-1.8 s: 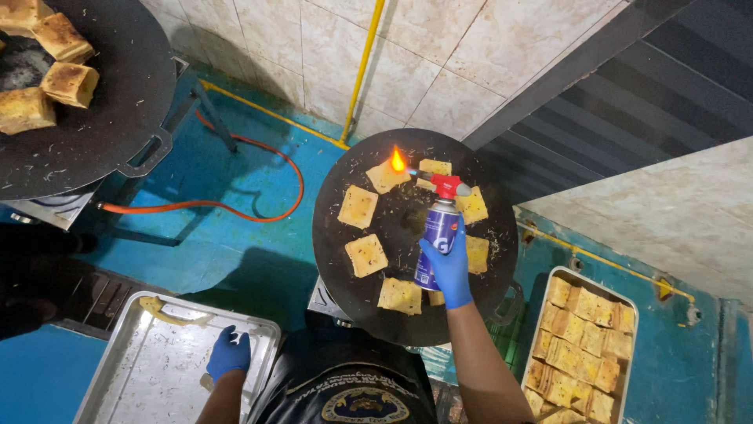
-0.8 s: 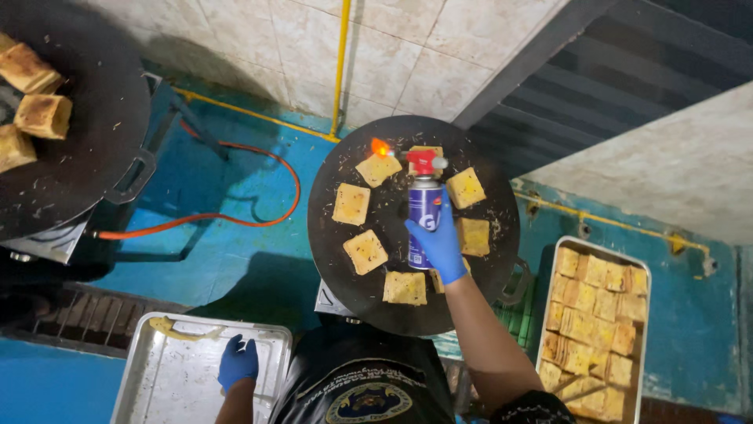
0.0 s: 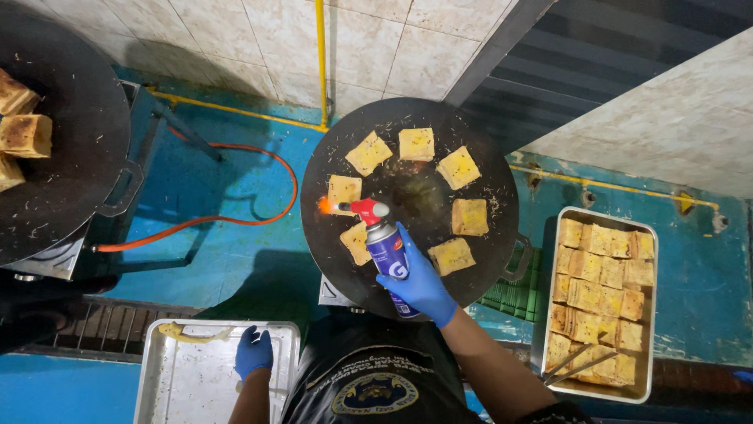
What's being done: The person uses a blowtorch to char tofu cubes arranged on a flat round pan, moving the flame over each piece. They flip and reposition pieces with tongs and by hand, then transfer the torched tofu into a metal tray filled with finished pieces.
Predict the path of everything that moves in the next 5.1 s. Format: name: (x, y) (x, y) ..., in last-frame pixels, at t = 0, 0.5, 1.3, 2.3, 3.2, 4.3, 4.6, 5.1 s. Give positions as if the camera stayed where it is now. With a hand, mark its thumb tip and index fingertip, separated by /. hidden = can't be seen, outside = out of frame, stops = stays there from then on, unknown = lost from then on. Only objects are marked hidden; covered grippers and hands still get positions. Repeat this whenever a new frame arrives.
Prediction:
blowtorch with red head and blue gas canister: (389, 256) (392, 236) (397, 245) (406, 245) (416, 251) (419, 254) (412, 245) (424, 290)
left hand: (267, 327)/(255, 322) (265, 330)/(254, 325) (271, 328)/(258, 322) (274, 333)/(262, 325) (276, 328)/(264, 321) (277, 330)/(266, 323) (278, 332)/(266, 326) (285, 329)/(273, 322)
right hand: (379, 278)/(399, 221) (380, 256)/(404, 202) (387, 267)/(407, 211) (396, 267)/(416, 214) (405, 273)/(425, 223) (408, 276)/(429, 225) (401, 266)/(422, 216) (415, 315)/(429, 255)

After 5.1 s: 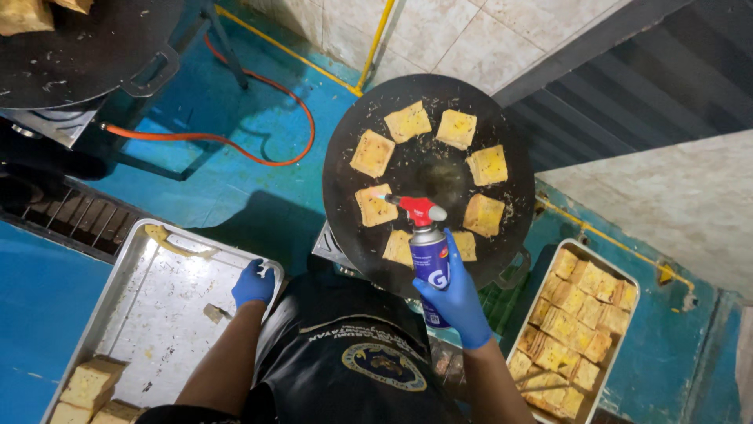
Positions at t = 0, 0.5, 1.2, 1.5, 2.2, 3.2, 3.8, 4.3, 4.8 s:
blowtorch with red head and blue gas canister: (432, 263) (432, 286) (435, 281) (444, 293) (438, 271) (444, 269) (449, 281) (442, 265) (446, 294)
right hand: (417, 283)/(447, 231) (417, 308)/(448, 253) (421, 303)/(452, 246) (430, 315)/(460, 259) (422, 292)/(456, 239) (428, 288)/(461, 240) (433, 302)/(468, 251) (427, 284)/(461, 240) (431, 312)/(464, 263)

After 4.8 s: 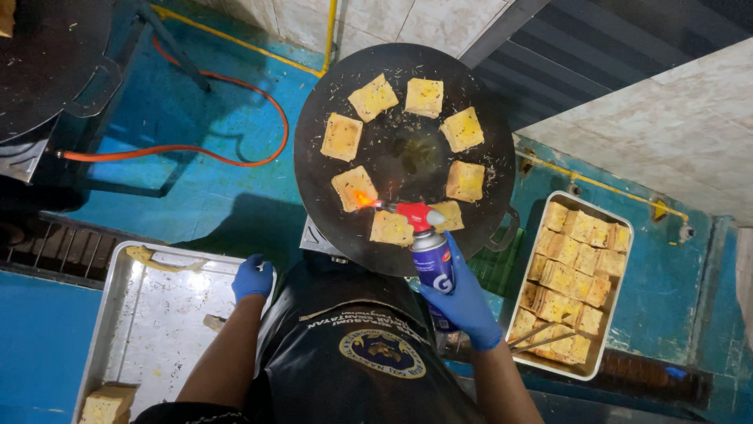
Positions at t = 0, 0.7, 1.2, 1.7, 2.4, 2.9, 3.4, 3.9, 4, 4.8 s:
blowtorch with red head and blue gas canister: (433, 266) (425, 240) (412, 244) (430, 257) (431, 247) (400, 265) (455, 356) outside outside outside
left hand: (271, 259)/(264, 253) (268, 261)/(261, 256) (269, 262)/(263, 257) (276, 253)/(274, 253) (354, 275)/(362, 271) (389, 285)/(393, 262) (446, 375)/(451, 335) outside outside outside
right hand: (420, 287)/(446, 233) (412, 262)/(443, 210) (399, 270)/(426, 212) (413, 283)/(446, 229) (407, 271)/(447, 221) (407, 303)/(450, 256) (492, 384)/(501, 376) outside outside outside

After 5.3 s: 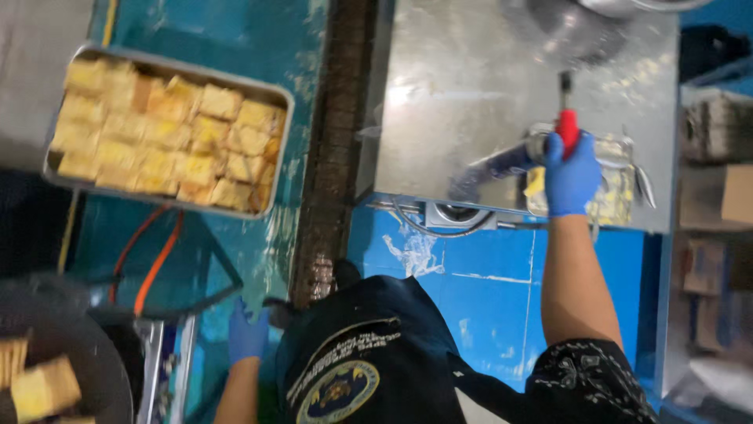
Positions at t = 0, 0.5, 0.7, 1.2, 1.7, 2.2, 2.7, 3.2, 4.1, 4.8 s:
metal tongs: (249, 177) (249, 177) (249, 177) (249, 170) (249, 162) (193, 318) (144, 339) (130, 350) (233, 189) (228, 115)
yellow tofu cube: (45, 390) (45, 390) (45, 390) (45, 390) (45, 390) (45, 390) (51, 379) (45, 381) (186, 196) (201, 138)
left hand: (268, 310)/(239, 295) (236, 367)/(225, 377) (242, 387)/(229, 394) outside outside outside (14, 416)/(7, 395) outside/(7, 401) (113, 317)/(109, 311) (197, 349)/(198, 352)

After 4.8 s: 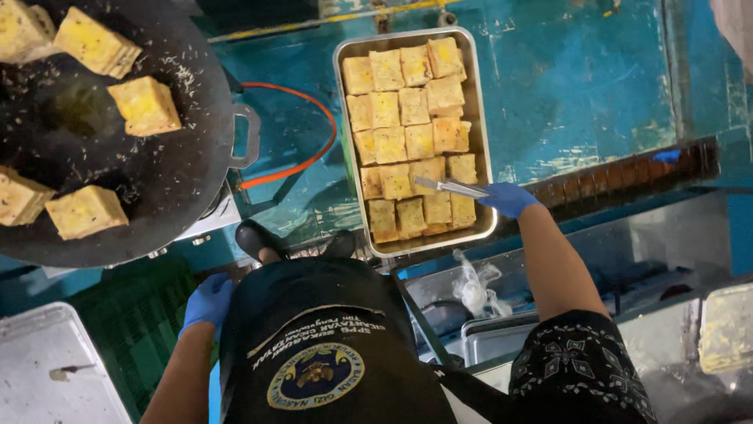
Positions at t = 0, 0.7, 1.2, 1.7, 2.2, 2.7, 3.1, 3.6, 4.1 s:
metal tongs: (456, 188) (463, 198) (463, 197) (244, 181) (143, 166) (131, 149) (196, 162) (461, 231) (462, 200)
yellow tofu cube: (145, 106) (145, 106) (145, 106) (145, 106) (145, 105) (152, 107) (195, 125) (467, 195) (460, 168)
left hand: (233, 277)/(228, 271) (240, 256)/(238, 251) (226, 257)/(224, 254) (162, 220)/(173, 217) (85, 93)/(75, 61) (110, 81)/(112, 56) (138, 99)/(144, 82) (271, 223)/(278, 215) (328, 240)/(330, 229)
right hand: (471, 202)/(472, 189) (470, 217)/(472, 205) (472, 216)/(476, 210) (274, 209)/(280, 220) (140, 195)/(157, 204) (129, 176)/(137, 179) (204, 195)/(215, 201) (455, 247)/(444, 255) (461, 212)/(454, 219)

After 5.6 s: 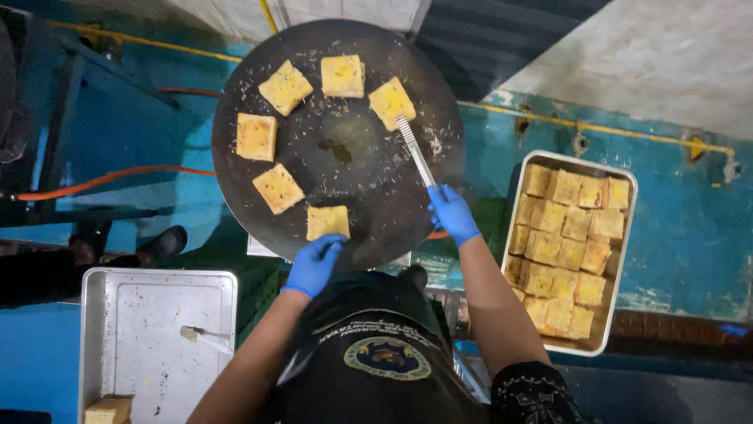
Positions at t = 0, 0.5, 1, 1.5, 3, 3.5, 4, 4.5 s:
metal tongs: (416, 157) (410, 142) (417, 142) (524, 299) (551, 374) (502, 214) (403, 104) (387, 85)
yellow tofu cube: (392, 104) (387, 97) (395, 96) (526, 248) (565, 307) stops
left hand: (339, 247)/(343, 238) (333, 255)/(337, 246) (344, 254)/(348, 244) (416, 266)/(422, 262) (484, 305)/(487, 301) (454, 266)/(456, 261) (345, 78)/(333, 56) (332, 51)/(327, 36)
right hand: (424, 184)/(424, 187) (416, 160)/(411, 164) (424, 167)/(415, 165) (519, 328)/(511, 324) (550, 395)/(541, 398) (507, 252)/(496, 259) (413, 122)/(416, 132) (400, 90)/(403, 91)

